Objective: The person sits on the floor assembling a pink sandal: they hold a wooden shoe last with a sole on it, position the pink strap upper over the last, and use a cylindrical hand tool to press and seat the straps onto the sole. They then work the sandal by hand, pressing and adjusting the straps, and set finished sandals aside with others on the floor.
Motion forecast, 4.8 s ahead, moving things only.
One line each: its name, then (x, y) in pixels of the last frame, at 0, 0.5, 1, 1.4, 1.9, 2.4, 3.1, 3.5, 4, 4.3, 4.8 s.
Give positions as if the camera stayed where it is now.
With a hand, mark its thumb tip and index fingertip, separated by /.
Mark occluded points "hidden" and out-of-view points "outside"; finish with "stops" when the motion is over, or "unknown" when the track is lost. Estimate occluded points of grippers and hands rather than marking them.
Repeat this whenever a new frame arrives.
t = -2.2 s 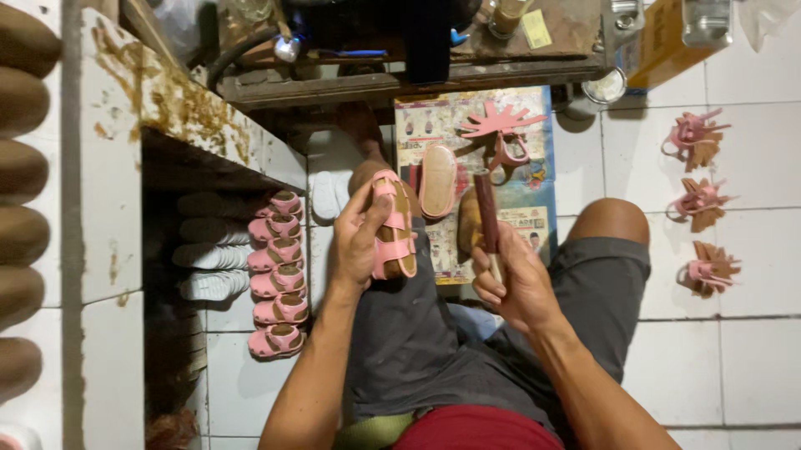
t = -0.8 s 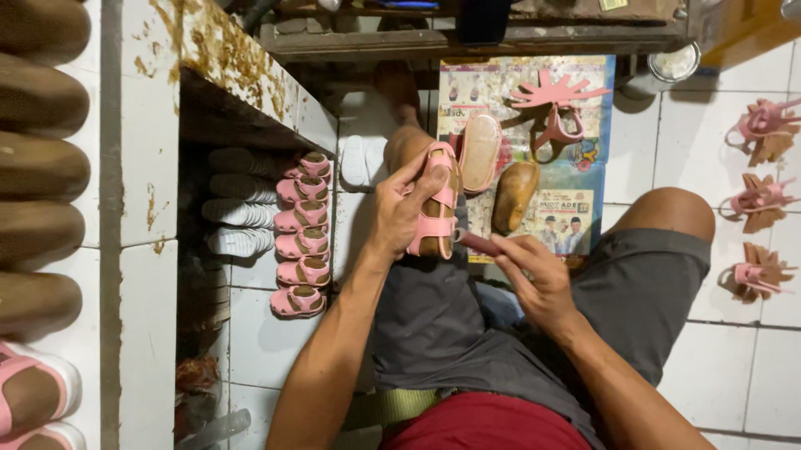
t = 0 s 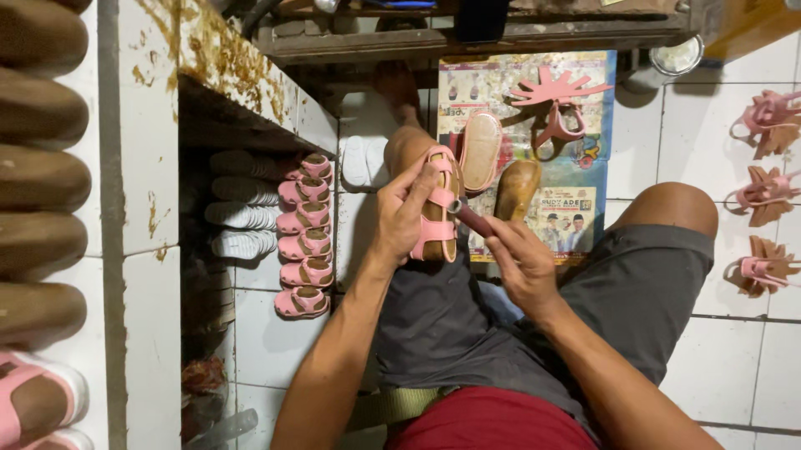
pink sandal on a wooden last: (437, 206) (436, 207) (430, 210) (429, 209) (432, 224) (434, 226) (434, 221) (441, 198) (432, 208) (420, 211) (434, 209)
maroon cylindrical hand tool: (481, 226) (487, 220) (471, 202) (514, 211) (472, 212) (491, 217) (489, 223) (478, 208) (535, 210) (610, 182) (551, 171)
left hand: (428, 172)/(442, 155) (427, 173)/(445, 159) (413, 172)/(440, 178) (415, 186)/(426, 157) (459, 236)/(461, 186) (454, 241)/(463, 191) (459, 240)/(462, 181) (459, 229)/(460, 168) (448, 241)/(445, 182) (440, 243)/(438, 182) (455, 245)/(450, 174)
right hand: (487, 235)/(486, 210) (488, 229)/(488, 205) (481, 215)/(479, 193) (515, 225)/(513, 206) (484, 225)/(480, 198) (495, 227)/(489, 201) (493, 233)/(488, 209) (487, 218)/(482, 193) (531, 212)/(529, 181) (601, 171)/(592, 166) (550, 183)/(548, 163)

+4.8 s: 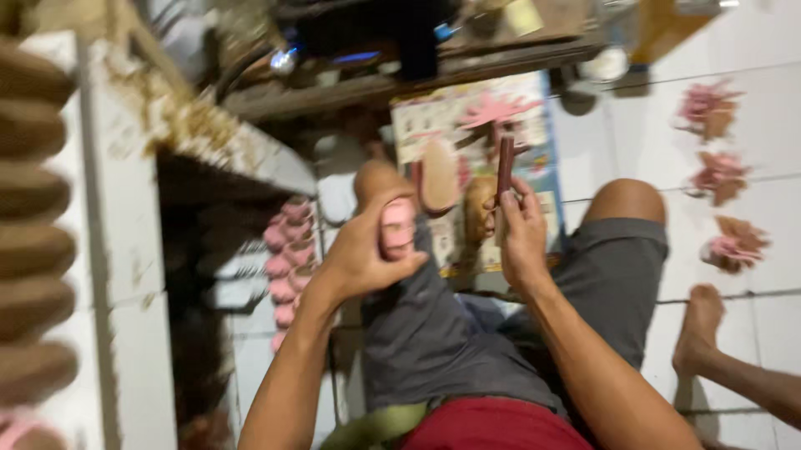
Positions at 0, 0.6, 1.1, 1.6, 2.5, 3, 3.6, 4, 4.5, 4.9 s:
pink sandal on a wooden last: (397, 229) (399, 227) (412, 233) (411, 245) (375, 229) (414, 246) (352, 236) (343, 228) (383, 226) (422, 235)
maroon cylindrical hand tool: (504, 180) (458, 228) (427, 241) (458, 249) (475, 203) (480, 201) (464, 207) (523, 178) (491, 181) (512, 203)
left hand: (421, 258)/(406, 196) (422, 251)/(405, 191) (425, 270)/(422, 209) (423, 268)/(424, 213) (400, 260)/(381, 192) (423, 272)/(422, 210) (315, 209)/(377, 198) (310, 198)/(362, 198) (362, 194)/(400, 189) (426, 210)/(429, 196)
right hand: (505, 191)/(501, 174) (460, 242)/(454, 217) (448, 250)/(440, 228) (462, 256)/(456, 232) (482, 213)/(473, 206) (488, 216)/(479, 206) (472, 219)/(462, 218) (526, 195)/(515, 188) (498, 195)/(494, 187) (520, 216)/(515, 203)

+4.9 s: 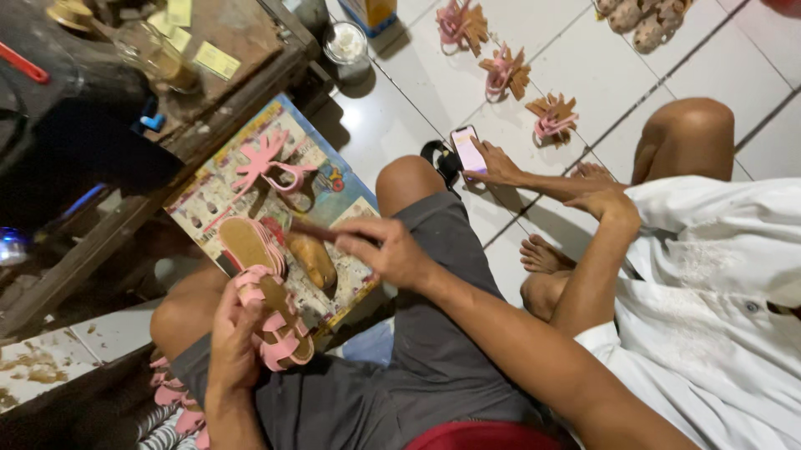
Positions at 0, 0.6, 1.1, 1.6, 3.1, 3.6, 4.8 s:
pink sandal on a wooden last: (273, 319) (260, 331) (259, 332) (253, 334) (257, 336) (259, 335) (296, 320)
maroon cylindrical hand tool: (328, 235) (300, 260) (293, 264) (297, 257) (310, 255) (311, 256) (320, 275)
left hand: (252, 301)/(261, 274) (228, 333)/(251, 280) (224, 334)/(251, 281) (208, 341)/(247, 278) (208, 344)/(247, 277) (212, 343)/(250, 276) (296, 322)/(278, 262)
right hand: (342, 243)/(333, 232) (314, 269)/(309, 255) (305, 274)/(302, 261) (309, 264)/(307, 255) (320, 261)/(317, 256) (322, 261)/(318, 254) (331, 283)/(315, 268)

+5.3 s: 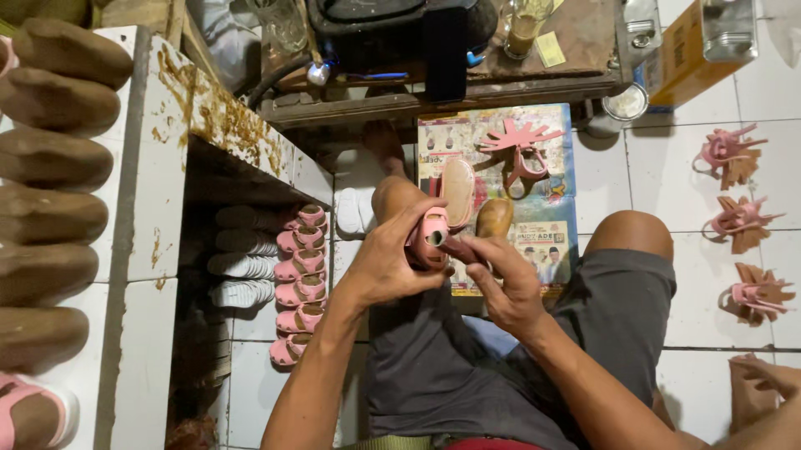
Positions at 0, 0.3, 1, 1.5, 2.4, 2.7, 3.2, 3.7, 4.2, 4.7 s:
pink sandal on a wooden last: (431, 240) (434, 256) (433, 251) (438, 254) (500, 288) (435, 264) stops
maroon cylindrical hand tool: (463, 252) (465, 258) (484, 263) (489, 257) (498, 239) (501, 241) (504, 272) (504, 289) (466, 317) (492, 301)
left hand: (447, 272)/(442, 198) (445, 285)/(445, 221) (444, 280)/(444, 217) (449, 287)/(450, 219) (502, 285)/(455, 227) (421, 251)/(443, 236) (417, 244)/(429, 239) (415, 241)/(427, 239) (426, 236)/(435, 235) (420, 237)/(430, 234)
right hand: (474, 268)/(472, 241) (475, 269)/(471, 245) (486, 267)/(486, 243) (484, 270)/(483, 246) (495, 259)/(486, 244) (508, 258)/(507, 241) (509, 291)/(507, 270) (499, 300)/(496, 276) (492, 316)/(491, 295) (494, 301)/(492, 279)

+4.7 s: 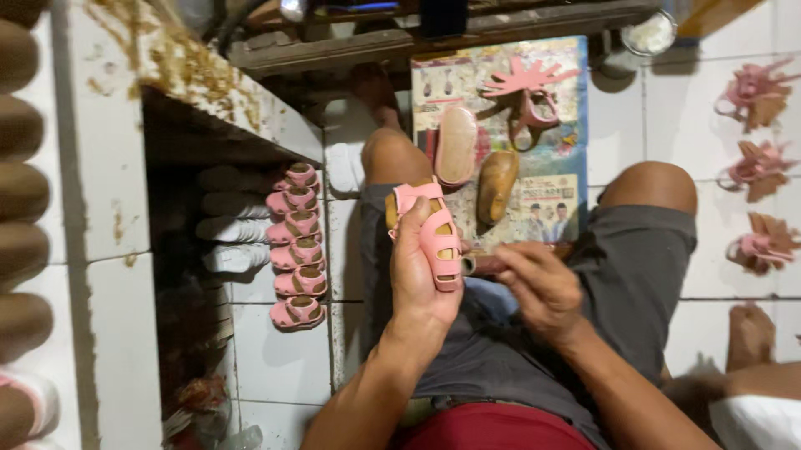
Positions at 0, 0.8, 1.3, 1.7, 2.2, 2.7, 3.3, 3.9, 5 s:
pink sandal on a wooden last: (429, 233) (406, 224) (405, 213) (408, 212) (380, 216) (361, 217) (346, 211) (375, 229) (412, 220)
maroon cylindrical hand tool: (496, 265) (514, 247) (434, 251) (434, 257) (426, 252) (443, 214) (455, 209) (467, 216) (451, 259)
left hand: (417, 199)/(428, 195) (392, 204)/(408, 192) (397, 188)/(372, 171) (400, 189)/(378, 170) (369, 199)/(352, 180) (337, 186)/(355, 176) (317, 174)/(350, 168) (357, 183)/(368, 170) (398, 178)/(392, 167)
right hand: (498, 265)/(496, 242) (513, 254)/(507, 233) (454, 259)/(445, 234) (461, 265)/(454, 243) (439, 260)/(434, 237) (455, 231)/(453, 211) (464, 226)/(462, 207) (473, 228)/(469, 209) (467, 264)/(459, 239)

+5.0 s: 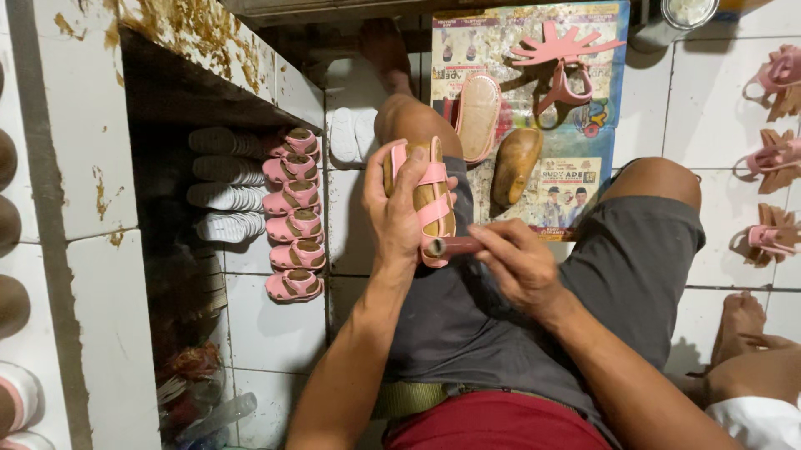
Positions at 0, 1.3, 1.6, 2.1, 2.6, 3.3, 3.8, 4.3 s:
pink sandal on a wooden last: (427, 201) (426, 212) (427, 216) (428, 217) (426, 217) (403, 240) (451, 210) (447, 227)
maroon cylindrical hand tool: (466, 245) (486, 209) (478, 219) (487, 196) (445, 191) (489, 196) (529, 234) (492, 310)
left hand: (415, 155)/(407, 141) (430, 165)/(421, 147) (426, 172)/(420, 156) (426, 177)/(420, 159) (426, 175)/(416, 152) (424, 198)/(424, 169) (381, 165)/(444, 152) (395, 161)/(454, 174)
right hand: (481, 250)/(476, 224) (488, 224)/(481, 196) (483, 224)/(476, 200) (488, 206)/(487, 179) (468, 210)/(468, 183) (468, 220)/(471, 200) (487, 271)/(489, 237) (475, 278)/(511, 236)

